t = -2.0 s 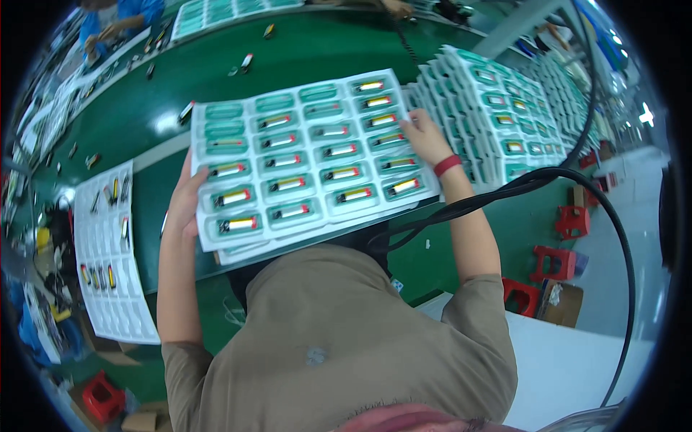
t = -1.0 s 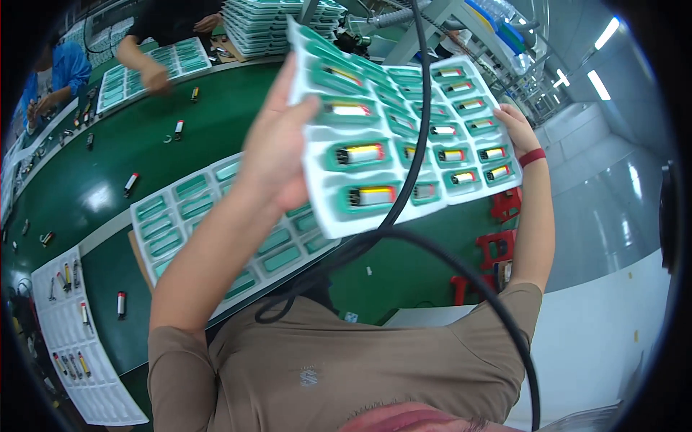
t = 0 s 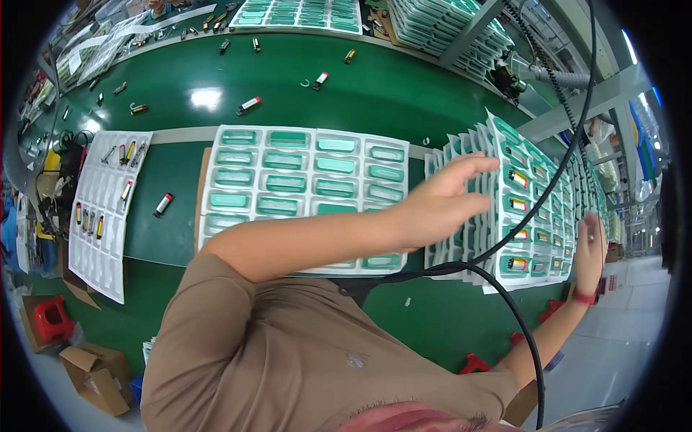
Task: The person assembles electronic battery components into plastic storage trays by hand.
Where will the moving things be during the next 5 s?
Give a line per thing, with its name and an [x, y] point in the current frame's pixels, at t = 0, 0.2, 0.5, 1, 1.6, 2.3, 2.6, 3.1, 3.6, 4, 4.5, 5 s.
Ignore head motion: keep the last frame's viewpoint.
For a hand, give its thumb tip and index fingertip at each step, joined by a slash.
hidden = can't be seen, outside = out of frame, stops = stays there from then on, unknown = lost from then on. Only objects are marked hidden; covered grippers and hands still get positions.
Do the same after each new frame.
green plastic shell: [238, 137] [238, 137] [239, 131] [240, 124] [230, 126] [230, 127] [240, 128] [240, 130] [250, 129] [246, 120] [249, 134] [244, 132]
red-capped battery module: [321, 80] [321, 80] [321, 80] [333, 79] [246, 120] [239, 122] [245, 126] [247, 130] stops
red-capped battery module: [249, 105] [249, 105] [249, 105] [249, 105] [249, 105] [249, 105] [249, 105] [249, 105] [249, 105] [249, 105] [337, 115] [281, 104]
left hand: [484, 204]/[491, 167] [347, 170]/[366, 158] [239, 143]/[244, 137] [240, 136]/[245, 128] [236, 116]/[256, 120] [240, 132]/[249, 117] [239, 130]/[256, 123] [242, 126]/[260, 124] [246, 142]/[258, 125] [237, 131]/[246, 111] [239, 130]/[246, 123] [239, 165]/[241, 161]
right hand: [584, 228]/[588, 219] [511, 256]/[515, 240] [357, 102]/[343, 91] [340, 88]/[339, 82] [271, 126]/[263, 115] [264, 131]/[259, 118] [268, 133]/[263, 124] [273, 139]/[263, 129] [269, 141]/[264, 120] [265, 127]/[257, 109] [350, 114]/[335, 105] [299, 117]/[300, 101]

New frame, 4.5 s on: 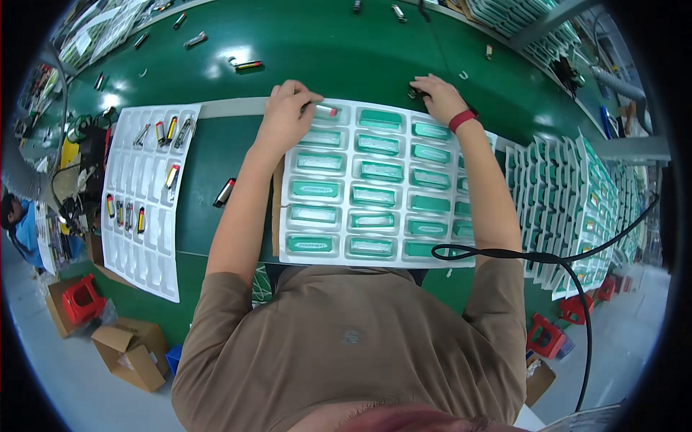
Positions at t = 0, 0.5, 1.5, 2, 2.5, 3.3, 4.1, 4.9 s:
green plastic shell: [320, 137] [320, 140] [317, 112] [328, 115] [328, 116] [342, 114] [347, 113] [317, 136]
red-capped battery module: [417, 93] [375, 84] [343, 111] [322, 112] [323, 114] [340, 115] hidden hidden
left hand: [306, 105]/[314, 97] [314, 149]/[315, 144] [317, 119]/[320, 106] [310, 106]/[344, 103] [315, 103]/[346, 103] [338, 117]/[350, 104] [328, 118]/[342, 98] [306, 166]/[307, 159]
right hand: [426, 89]/[409, 79] [390, 98]/[388, 77] [371, 125]/[367, 111] [363, 125]/[349, 115] [361, 126]/[347, 113] [360, 115]/[357, 102] [364, 119]/[362, 101] [325, 130]/[326, 126]

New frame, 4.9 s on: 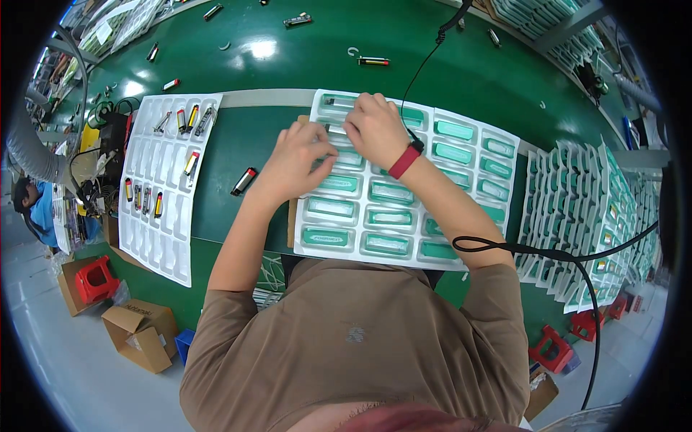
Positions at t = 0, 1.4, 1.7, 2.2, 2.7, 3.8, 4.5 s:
green plastic shell: [344, 158] [350, 110] [350, 111] [356, 106] [351, 109] [336, 154] [339, 156]
red-capped battery module: [374, 62] [355, 107] [352, 109] [358, 105] hidden [337, 151] [342, 155]
green plastic shell: [337, 183] [337, 183] [337, 183] [337, 183] [337, 183] [337, 183] [333, 126]
red-capped battery module: [297, 19] [297, 19] [297, 19] [297, 19] [297, 19] hidden [382, 19]
left hand: [327, 158]/[329, 151] [328, 101]/[358, 96] [329, 105]/[357, 96] [348, 108]/[358, 95] [341, 121]/[351, 102] [321, 167]/[321, 154] [329, 141]/[324, 130]
right hand: [349, 123]/[350, 120] [377, 105]/[379, 95] [375, 106]/[376, 101] [378, 104]/[380, 86] [369, 117]/[370, 100] [345, 153]/[351, 148] [385, 27]/[385, 21]

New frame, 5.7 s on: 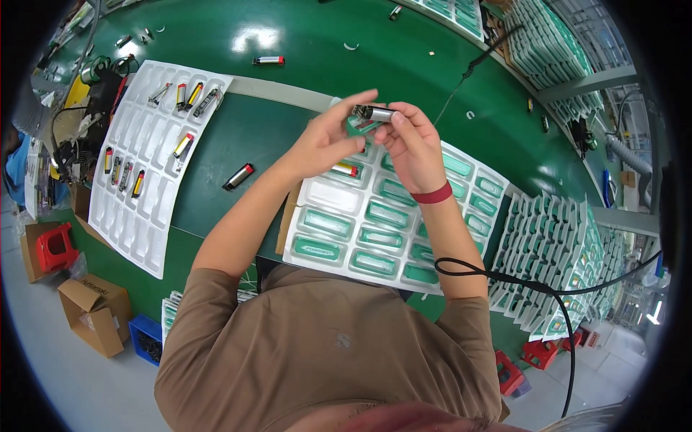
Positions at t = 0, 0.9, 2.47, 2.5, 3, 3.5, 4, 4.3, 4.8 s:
green plastic shell: [362, 122] [368, 120] [371, 145] [371, 149] [329, 192] [335, 195] stops
red-capped battery module: [375, 112] [371, 120] hidden hidden [327, 191] [335, 195] stops
green plastic shell: [327, 224] [327, 224] [327, 224] [327, 224] [327, 224] [325, 154] [358, 142] [365, 141] [365, 144]
red-capped battery module: [268, 60] [268, 60] [268, 60] [268, 60] [268, 60] [351, 78] [398, 165] [399, 170] [385, 164]
left hand: [360, 136]/[374, 92] [347, 126]/[372, 105] [357, 150]/[374, 128] [352, 155]/[369, 132] [312, 223]/[313, 212] [316, 177]/[319, 149] [360, 154]/[369, 127] [369, 156]/[376, 132] [368, 158]/[377, 135]
right hand: [400, 117]/[390, 107] [390, 121]/[396, 115] [394, 154]/[399, 135] [389, 158]/[394, 139] [344, 193]/[346, 189] [354, 80]/[350, 70] [395, 158]/[385, 146] stops

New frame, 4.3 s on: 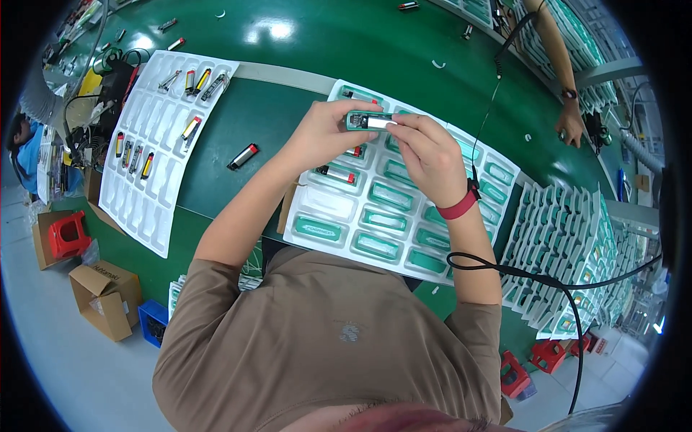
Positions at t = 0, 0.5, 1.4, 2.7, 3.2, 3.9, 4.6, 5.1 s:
green plastic shell: [368, 121] [367, 124] [368, 125] [382, 114] [384, 108] [375, 111] [375, 123] [390, 143]
red-capped battery module: [374, 122] [370, 123] [375, 126] [391, 119] [384, 112] [377, 116] [390, 125] [403, 135]
left hand: [371, 136]/[378, 112] [371, 138]/[380, 115] [368, 132]/[383, 117] [376, 119]/[389, 105] [369, 105]/[384, 98] [370, 115]/[382, 102] [354, 131]/[374, 110] [371, 135]/[403, 115]
right hand: [402, 141]/[393, 127] [398, 141]/[389, 128] [393, 142]/[394, 123] [397, 127]/[400, 120] [392, 117]/[404, 111] [398, 109]/[406, 104] [389, 138]/[387, 116] [413, 155]/[416, 130]

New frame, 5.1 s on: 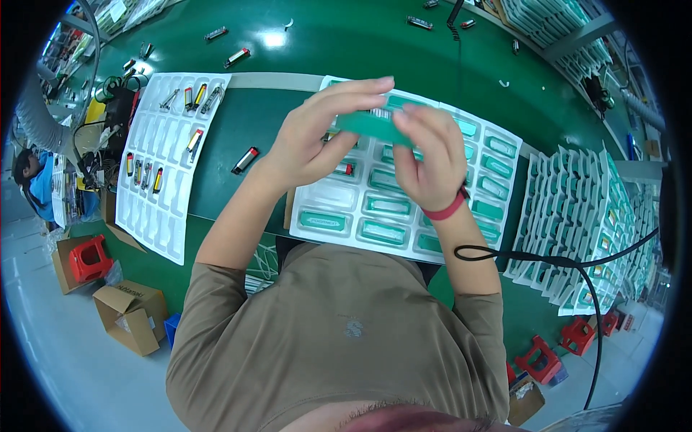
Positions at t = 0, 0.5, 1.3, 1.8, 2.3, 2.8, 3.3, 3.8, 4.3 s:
green plastic shell: [375, 125] [377, 143] [362, 135] [209, 130] [162, 180] [350, 152] [329, 190] stops
red-capped battery module: [378, 112] [382, 125] [363, 119] [359, 132] [356, 143] [353, 152] [330, 190] stops
red-capped battery module: [245, 160] [245, 160] [245, 160] [245, 160] [245, 160] [245, 160] [244, 162] [269, 123] [274, 123]
red-capped battery module: [237, 57] [237, 57] [237, 57] [237, 57] [237, 57] [237, 57] [237, 57] [326, 53] [484, 109]
left hand: [354, 120]/[379, 94] [359, 144]/[371, 128] [339, 135]/[344, 75] [197, 148]/[194, 134] [162, 187]/[158, 178] [321, 151]/[327, 129] [246, 170]/[242, 156] [267, 129]/[267, 125] [271, 118]/[273, 103]
right hand: [400, 134]/[395, 107] [386, 147]/[391, 128] [383, 148]/[379, 122] [363, 146]/[359, 121] [386, 148]/[383, 140] [360, 171]/[348, 144] [313, 102]/[305, 92] [342, 65]/[334, 60] [474, 131]/[468, 115]

